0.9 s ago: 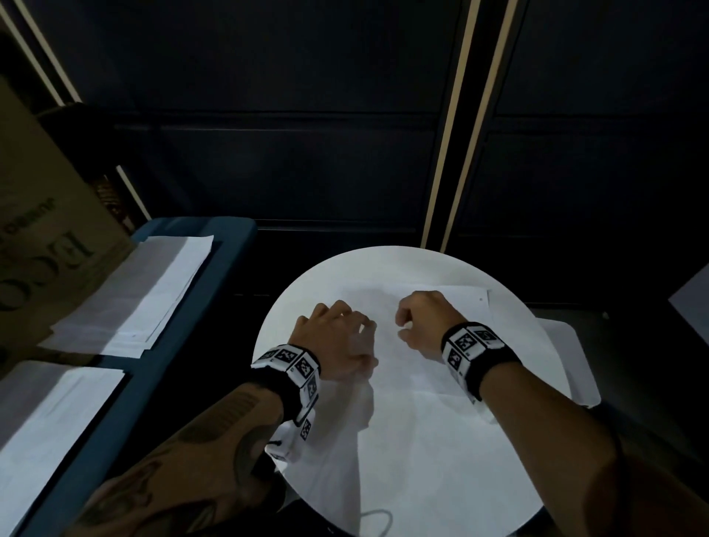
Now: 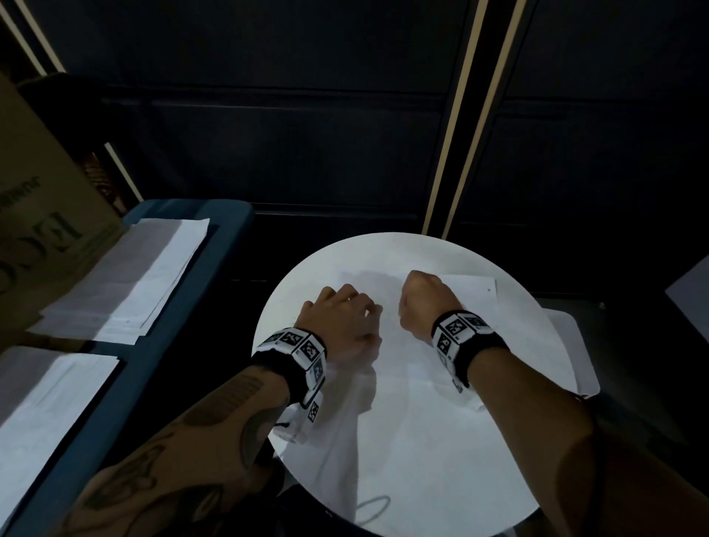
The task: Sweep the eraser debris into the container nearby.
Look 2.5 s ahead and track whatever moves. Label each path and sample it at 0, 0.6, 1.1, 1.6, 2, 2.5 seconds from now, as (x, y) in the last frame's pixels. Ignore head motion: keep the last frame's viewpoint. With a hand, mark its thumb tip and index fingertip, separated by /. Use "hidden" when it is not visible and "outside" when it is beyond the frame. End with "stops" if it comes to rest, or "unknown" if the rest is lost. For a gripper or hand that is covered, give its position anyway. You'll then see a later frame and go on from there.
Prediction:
left hand: (377, 330)/(368, 314) (509, 312)/(497, 308) (555, 311)/(541, 294) (558, 308)/(537, 300) (485, 272)/(473, 261) (361, 350)/(364, 300)
right hand: (410, 309)/(410, 302) (615, 288)/(608, 291) (559, 338)/(573, 345) (553, 340)/(562, 341) (564, 304)/(563, 305) (461, 344)/(445, 304)

